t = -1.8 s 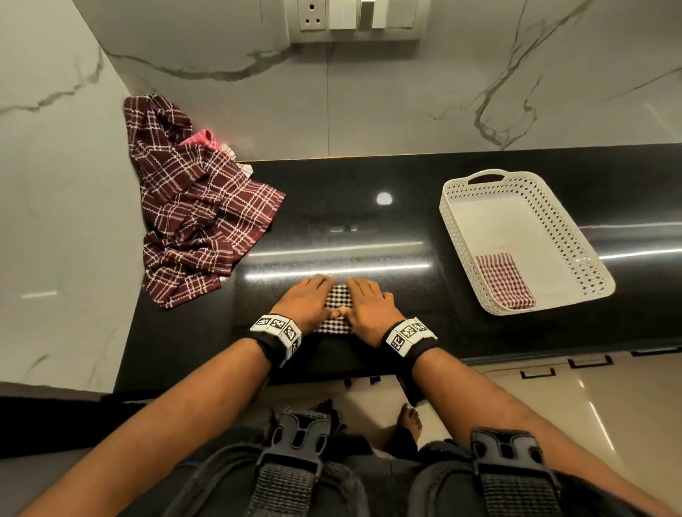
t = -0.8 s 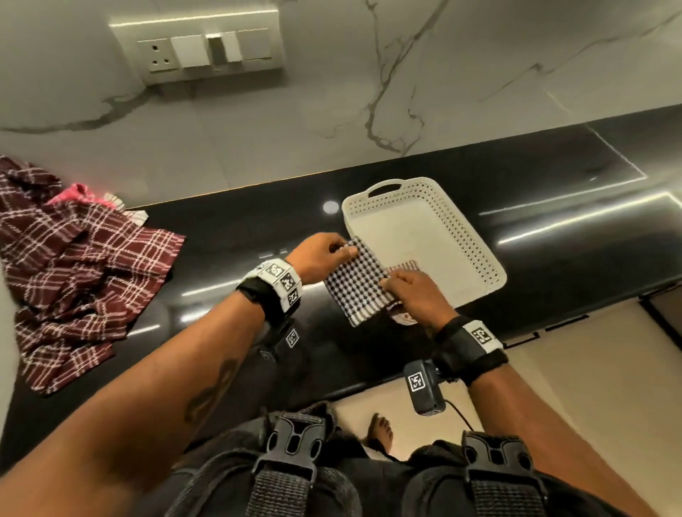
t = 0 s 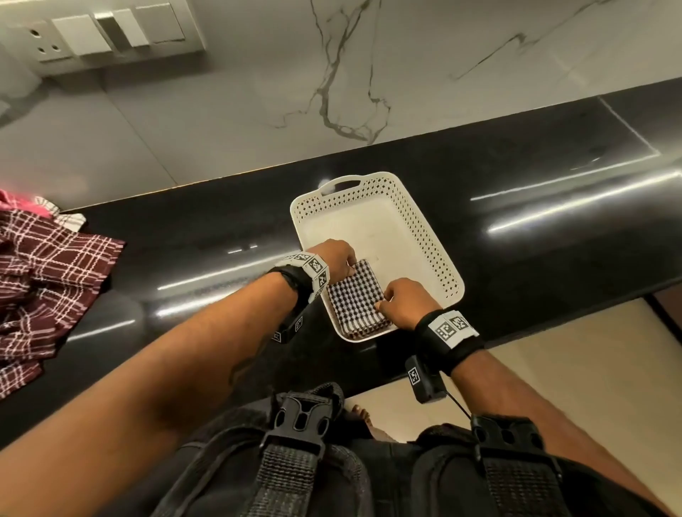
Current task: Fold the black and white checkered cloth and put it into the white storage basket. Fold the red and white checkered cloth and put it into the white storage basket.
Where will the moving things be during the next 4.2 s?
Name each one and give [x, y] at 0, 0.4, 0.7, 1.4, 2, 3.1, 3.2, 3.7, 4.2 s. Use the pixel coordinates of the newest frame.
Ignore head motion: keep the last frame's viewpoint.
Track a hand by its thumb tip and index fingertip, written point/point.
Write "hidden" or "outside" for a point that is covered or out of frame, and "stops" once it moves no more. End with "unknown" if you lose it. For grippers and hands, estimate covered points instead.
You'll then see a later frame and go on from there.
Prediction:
dark red and white checkered cloth: [16, 247] [16, 247] [16, 247] outside outside [163, 333] [144, 342] [138, 314] [46, 259]
left hand: [354, 269]/[353, 262] [283, 228]/[287, 231] [89, 273]/[97, 274] outside [39, 330]/[61, 320] outside outside outside outside
right hand: [378, 303]/[388, 306] [313, 269]/[322, 255] [159, 331]/[166, 295] [118, 366]/[114, 324] [80, 313]/[86, 309] [247, 336]/[238, 331] [262, 326]/[255, 324] [211, 205]/[210, 200] [166, 255]/[143, 240]

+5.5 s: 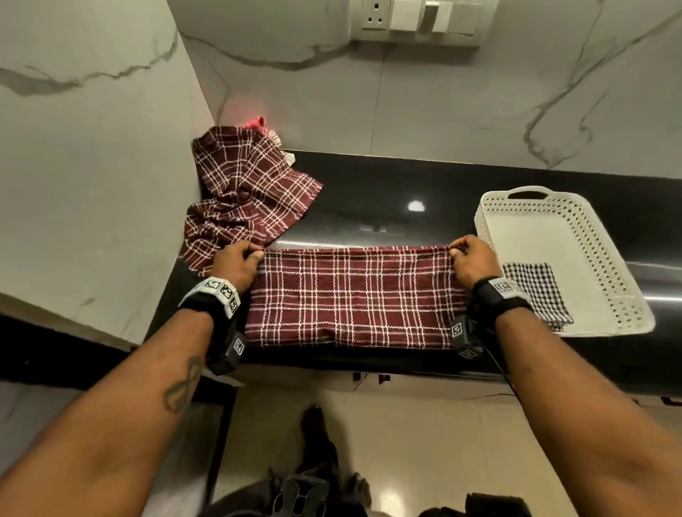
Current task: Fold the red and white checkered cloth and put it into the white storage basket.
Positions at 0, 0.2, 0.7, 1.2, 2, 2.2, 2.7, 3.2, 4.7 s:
dark red and white checkered cloth: [354, 296] [353, 295] [354, 294] [353, 293] [356, 288] [358, 292] [362, 295] [363, 295] [369, 272]
left hand: [259, 252]/[260, 254] [267, 248]/[266, 251] [264, 248]/[265, 249] [344, 276]/[348, 249] [344, 305]/[340, 273] [290, 317]/[278, 282] [344, 322]/[337, 290] [294, 322]/[281, 303] [312, 376]/[312, 349]
right hand: [454, 250]/[450, 249] [447, 245]/[443, 246] [446, 244]/[443, 247] [346, 275]/[347, 247] [353, 303]/[361, 272] [419, 302]/[444, 277] [365, 333]/[374, 300] [431, 320]/[447, 304] [415, 387]/[406, 360]

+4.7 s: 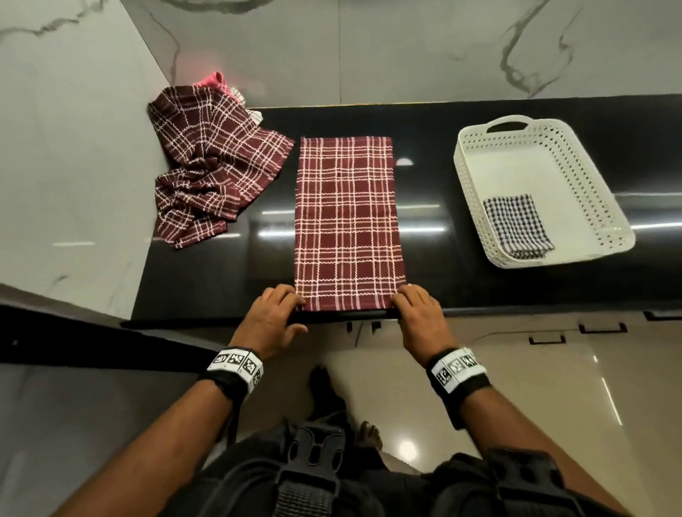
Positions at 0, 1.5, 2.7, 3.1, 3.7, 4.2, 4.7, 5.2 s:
dark red and white checkered cloth: [347, 224] [347, 234] [347, 226] [348, 230] [352, 257] [349, 273] [351, 262] [350, 259]
left hand: [302, 332]/[299, 306] [298, 194]/[301, 195] [347, 237]/[343, 211] [338, 247]/[329, 218] [335, 311]/[312, 266] [296, 305]/[299, 294] [303, 250]/[292, 260] [302, 246]/[290, 251]
right hand: [404, 330]/[393, 306] [391, 186]/[386, 187] [347, 242]/[353, 213] [363, 243]/[378, 213] [374, 322]/[386, 262] [407, 302]/[398, 292] [404, 248]/[406, 261] [405, 243]/[412, 252]

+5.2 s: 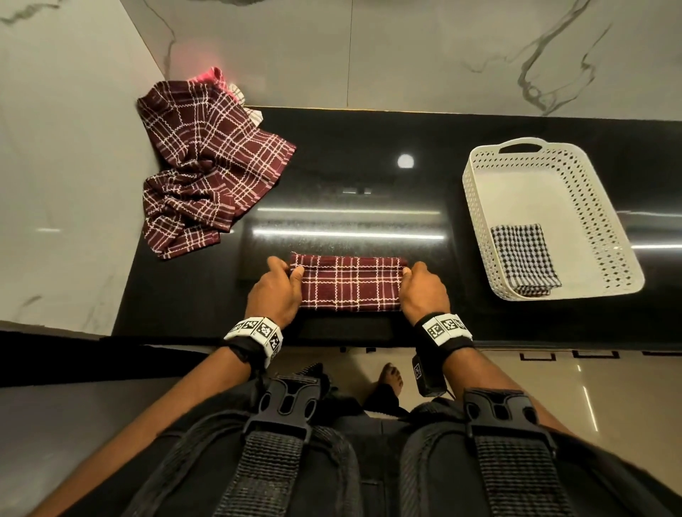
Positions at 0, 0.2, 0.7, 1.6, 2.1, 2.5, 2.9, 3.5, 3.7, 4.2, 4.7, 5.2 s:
dark red and white checkered cloth: [348, 282] [351, 283] [353, 281] [334, 285] [338, 297] [334, 272] [334, 271] [337, 268] [338, 268] [356, 276] [550, 236] [558, 262]
left hand: [299, 267]/[285, 270] [322, 288]/[317, 264] [330, 295]/[313, 253] [315, 358]/[325, 302] [311, 336]/[322, 315] [308, 271]/[304, 272] [310, 266]/[298, 259] [329, 275]/[328, 243] [330, 273]/[322, 239] [372, 257]/[356, 264] [565, 210]/[551, 212] [571, 241]/[562, 234]
right hand: [407, 268]/[414, 277] [387, 278]/[393, 265] [372, 295]/[396, 257] [351, 361]/[345, 294] [363, 343]/[346, 313] [351, 269]/[359, 277] [359, 255]/[368, 263] [332, 282]/[344, 246] [346, 284]/[357, 267] [371, 285]/[377, 280] [605, 246]/[602, 238] [613, 266]/[616, 264]

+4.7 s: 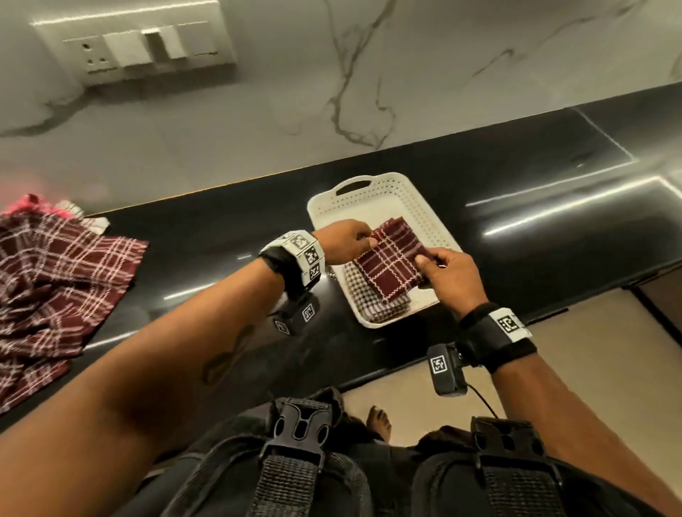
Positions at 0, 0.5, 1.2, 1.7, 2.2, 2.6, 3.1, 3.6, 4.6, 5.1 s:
dark red and white checkered cloth: [391, 258] [422, 271] [431, 270] stops
dark red and white checkered cloth: [53, 290] [53, 290] [53, 290] [76, 272] [72, 279] [129, 312] [121, 309] [152, 317] [126, 175] [132, 265]
left hand: [377, 239]/[374, 241] [413, 255]/[408, 250] [338, 213]/[342, 210] [44, 297]/[42, 296] [58, 294]/[56, 302] [104, 324]/[117, 310] [104, 322]/[118, 303] [88, 294]/[84, 288] outside outside
right hand: [419, 259]/[415, 253] [448, 268]/[451, 265] [359, 254]/[359, 245] [172, 359]/[165, 326] [169, 360]/[159, 324] [135, 329]/[118, 308] [113, 320]/[100, 321] [160, 276]/[153, 283] [172, 44]/[163, 31] [265, 284]/[254, 281]

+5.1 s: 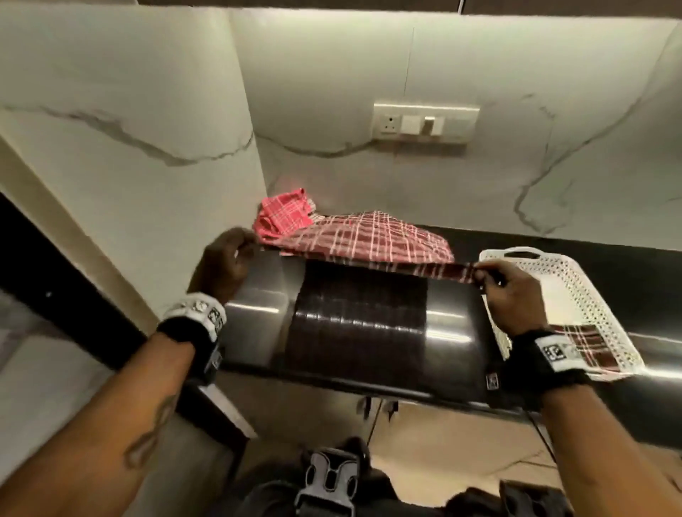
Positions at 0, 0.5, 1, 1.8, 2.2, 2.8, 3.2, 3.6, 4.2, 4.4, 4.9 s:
dark red and white checkered cloth: [364, 243] [370, 354] [359, 350] [348, 308] [347, 307] [344, 305] [344, 306] [354, 316] [356, 322] [355, 323] [354, 316]
left hand: [252, 247]/[257, 243] [271, 398]/[273, 396] [255, 350]/[259, 351] [276, 291]/[278, 289] [273, 294]/[273, 289] [323, 319]/[316, 293] [322, 317]/[315, 292] [295, 341]/[284, 316] [309, 356]/[300, 329] [296, 357]/[286, 331] [292, 318]/[290, 311]
right hand: [478, 275]/[472, 269] [473, 400]/[464, 395] [464, 355]/[460, 355] [432, 299]/[430, 299] [428, 292]/[436, 294] [360, 321]/[380, 295] [360, 319]/[374, 297] [414, 338]/[437, 317] [393, 356]/[410, 333] [413, 357]/[427, 333] [380, 328]/[397, 323]

